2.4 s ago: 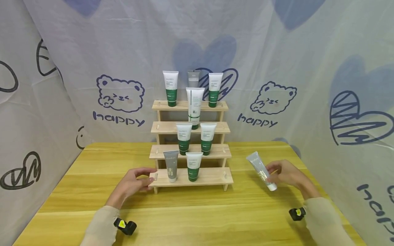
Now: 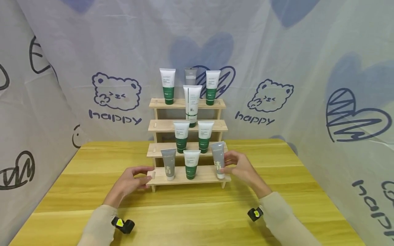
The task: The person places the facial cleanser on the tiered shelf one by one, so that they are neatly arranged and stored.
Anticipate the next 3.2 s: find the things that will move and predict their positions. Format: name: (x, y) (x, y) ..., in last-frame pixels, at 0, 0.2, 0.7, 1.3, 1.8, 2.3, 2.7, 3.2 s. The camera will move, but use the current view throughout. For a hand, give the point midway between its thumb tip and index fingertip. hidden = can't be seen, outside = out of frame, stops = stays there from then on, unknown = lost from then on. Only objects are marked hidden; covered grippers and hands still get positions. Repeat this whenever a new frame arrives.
gray facial cleanser tube: (219, 161) (217, 161) (214, 161) stops
right hand: (218, 162) (216, 162) (213, 162) stops

